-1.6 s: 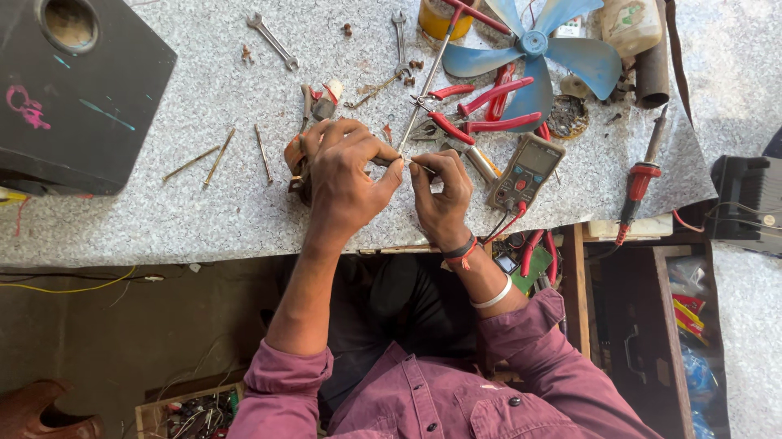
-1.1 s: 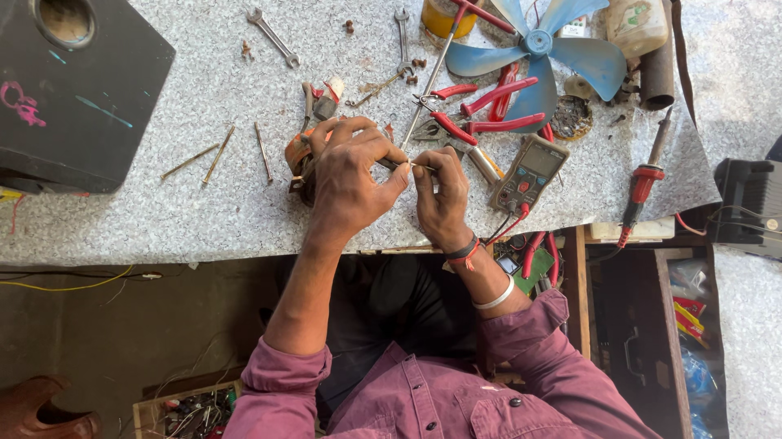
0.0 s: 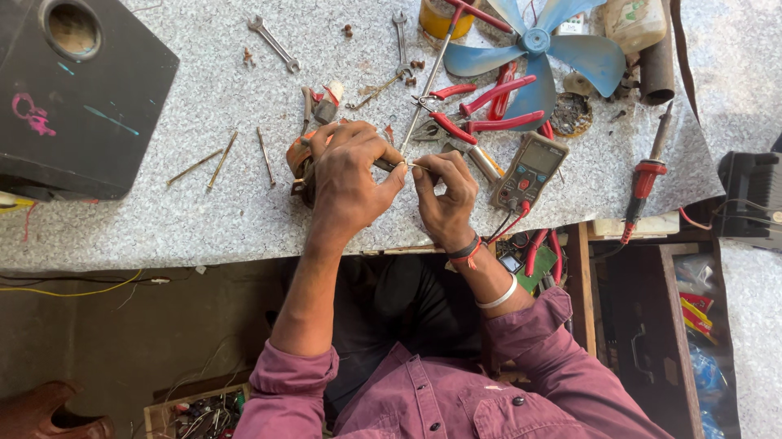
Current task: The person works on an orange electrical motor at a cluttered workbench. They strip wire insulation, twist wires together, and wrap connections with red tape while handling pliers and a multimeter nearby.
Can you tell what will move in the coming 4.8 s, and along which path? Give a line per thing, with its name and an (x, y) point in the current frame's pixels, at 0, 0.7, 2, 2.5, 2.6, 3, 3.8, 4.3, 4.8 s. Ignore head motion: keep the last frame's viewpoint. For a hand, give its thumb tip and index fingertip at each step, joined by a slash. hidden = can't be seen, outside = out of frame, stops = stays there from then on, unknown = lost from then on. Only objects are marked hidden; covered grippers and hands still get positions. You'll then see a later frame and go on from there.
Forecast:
orange electric motor: (307, 166) (307, 166) (307, 166) (307, 166) (307, 166) (307, 166) (307, 166) (340, 190) (342, 189)
black wire sleeve: (385, 163) (381, 168) hidden hidden hidden (392, 170) (388, 147) (348, 139) (341, 137)
left hand: (407, 169)/(398, 164) (404, 167)/(393, 165) (405, 165)/(397, 166) (396, 170)/(386, 165) (404, 182)/(398, 166) (421, 188)/(391, 169) (365, 129)/(365, 95) (332, 146)/(335, 133) (333, 139)/(328, 123)
right hand: (413, 166)/(418, 160) (412, 170)/(415, 161) (405, 179)/(410, 168) (415, 168)/(418, 158) (419, 164)/(418, 147) (412, 176)/(415, 152) (377, 169)/(381, 134) (366, 142)/(364, 134) (352, 142)/(365, 138)

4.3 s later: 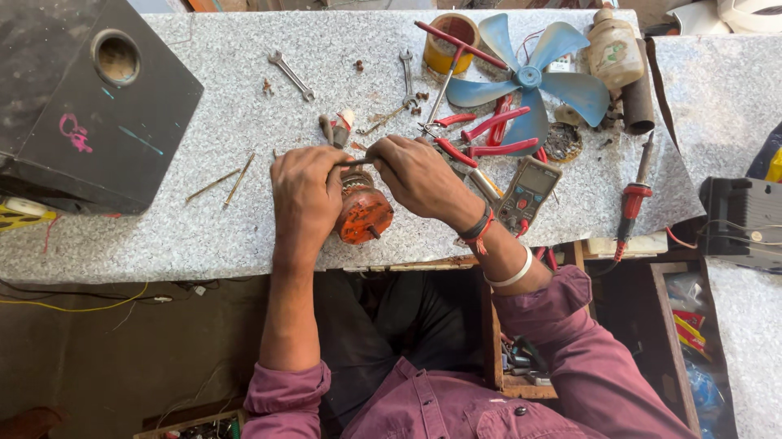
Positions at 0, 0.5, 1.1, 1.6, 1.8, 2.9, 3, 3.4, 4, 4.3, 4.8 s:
orange electric motor: (356, 204) (355, 204) (355, 206) (357, 205) (358, 205) (361, 203) (361, 203) (342, 191) (342, 191) (364, 200) (368, 204)
black wire sleeve: (357, 161) (350, 159) (362, 156) (352, 155) (351, 155) (401, 167) (404, 168) (416, 172) (406, 168) (387, 149) (373, 155)
left hand: (342, 168)/(345, 156) (343, 161)/(338, 147) (345, 159)/(342, 158) (343, 157)/(336, 161) (340, 160)/(334, 161) (340, 161)/(332, 163) (342, 160)/(334, 161) (405, 173)/(394, 171) (402, 169)/(386, 168) (360, 172)/(357, 143) (355, 172)/(349, 154)
right hand: (374, 164)/(372, 157) (361, 164)/(372, 161) (358, 169)/(376, 157) (346, 156)/(368, 152) (350, 158)/(372, 154) (446, 186)/(440, 170) (451, 186)/(440, 166) (451, 192)/(457, 169) (411, 180)/(415, 153) (387, 159)/(395, 155) (390, 152)/(389, 145)

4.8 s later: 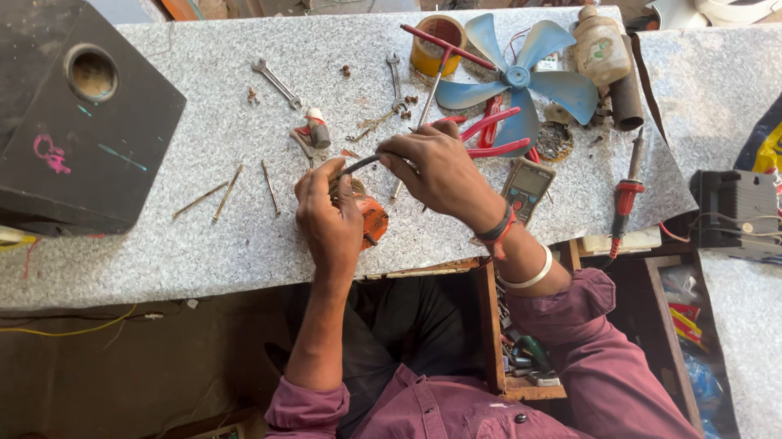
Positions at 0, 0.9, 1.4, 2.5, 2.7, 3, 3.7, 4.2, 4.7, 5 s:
orange electric motor: (362, 211) (350, 212) (350, 212) (352, 212) (352, 213) (353, 214) (354, 211) (346, 208) (353, 208) (352, 208)
black wire sleeve: (364, 162) (359, 167) (460, 116) hidden hidden hidden (433, 175) hidden hidden hidden
bunch of blue and white motor wires: hidden hidden (383, 148) (352, 116) (354, 101) (370, 121) (375, 124) (343, 179) (360, 180) (362, 180)
grey digital multimeter: (524, 191) (524, 191) (524, 191) (530, 213) (540, 209) stops
left hand: (346, 179)/(339, 162) (346, 177)/(334, 179) (347, 173)/(332, 177) (344, 172)/(332, 175) (344, 172)/(332, 178) (346, 172)/(332, 177) (346, 169)/(335, 171) (305, 163)/(301, 152) (315, 178)/(322, 165) (327, 180)/(331, 160)
right hand: (381, 159)/(380, 151) (356, 175)/(385, 165) (452, 114)/(478, 123) (371, 156)/(364, 96) (339, 158)/(332, 104) (358, 140)/(379, 138) (425, 66)/(430, 66) (357, 182)/(351, 162) (382, 178)/(383, 173) (382, 188)/(384, 176)

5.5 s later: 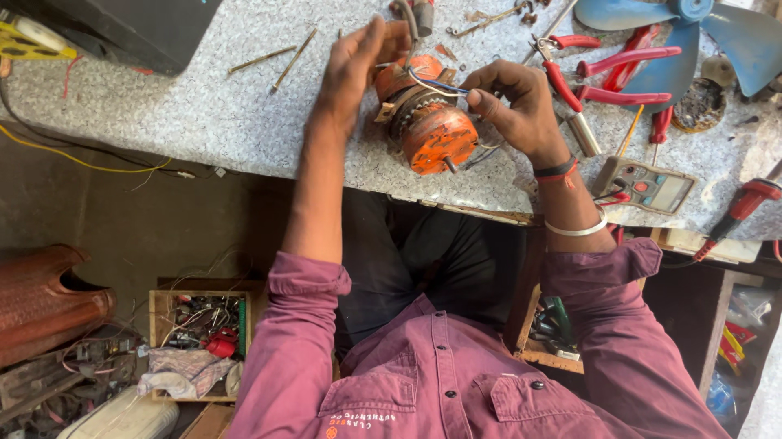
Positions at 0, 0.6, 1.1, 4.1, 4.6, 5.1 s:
black capacitor cap with cable: (423, 18) outside (421, 6) hidden hidden outside
red tape strip: hidden hidden (446, 11) outside (450, 10) outside
left hand: (379, 29)/(410, 34) outside/(424, 9) (407, 1)/(423, 20) unknown
right hand: (466, 93)/(467, 89) (449, 2)/outside outside/(450, 10) (440, 12)/(443, 6) outside outside

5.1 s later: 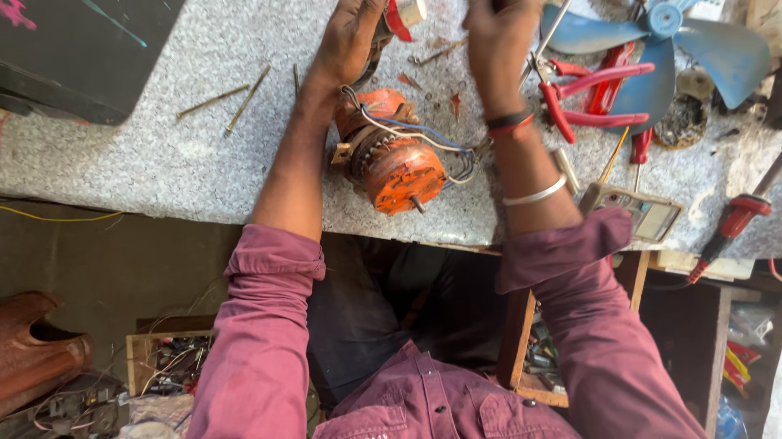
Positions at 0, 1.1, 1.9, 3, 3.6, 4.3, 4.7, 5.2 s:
white cylindrical capacitor: (412, 11) (407, 16) (445, 29) (449, 19) (446, 21) (441, 40) (438, 50) (485, 34)
black capacitor cap with cable: (386, 24) (392, 23) (430, 33) (405, 6) (412, 14) (412, 27) (404, 19) outside
red tape strip: (397, 22) (443, 43) stops
left hand: outside/(398, 21) outside/(398, 21) (423, 46)/(420, 27) (423, 18)/(408, 6) (431, 36)/(413, 10) (435, 38)/(435, 27) outside/(409, 29) outside
right hand: outside/(475, 1) (466, 5)/(483, 37) outside/(451, 36) outside/(471, 14) (408, 22)/(431, 15) (434, 6)/(445, 40) outside/(437, 21) outside/(486, 3)

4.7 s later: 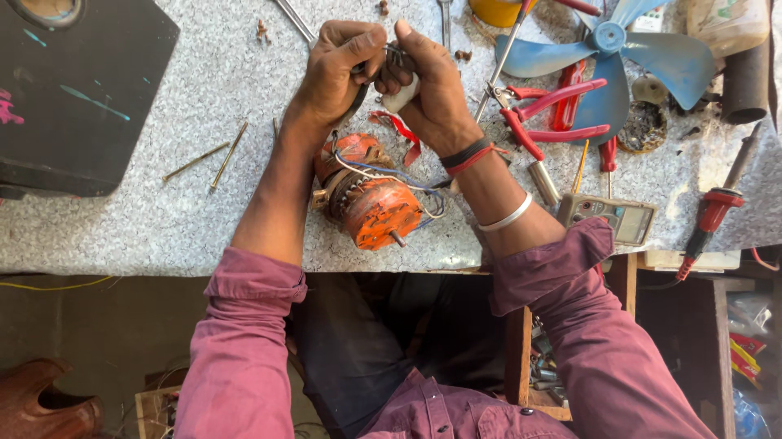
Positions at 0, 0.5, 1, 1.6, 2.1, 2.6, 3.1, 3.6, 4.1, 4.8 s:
white cylindrical capacitor: (400, 94) (440, 75) (429, 121) stops
black capacitor cap with cable: (370, 63) (325, 37) (374, 44) (383, 60) (352, 59) (368, 62) (376, 55) (383, 39) (386, 44) (392, 52)
left hand: (378, 37)/(376, 71) (322, 4)/(330, 37) (387, 44)/(399, 51) (391, 55)/(395, 72) (353, 18)/(382, 32) (368, 23)/(386, 7) (375, 24)/(389, 44) (364, 32)/(382, 32) (366, 49)/(374, 39) (380, 52)/(384, 41)
right hand: (407, 30)/(400, 61) (449, 3)/(444, 40) (413, 31)/(408, 32) (410, 30)/(398, 33) (420, 27)/outside (388, 54)/(382, 39) (408, 39)/(404, 30) (408, 30)/(408, 30) (409, 30)/(422, 43) (405, 40)/(410, 47)

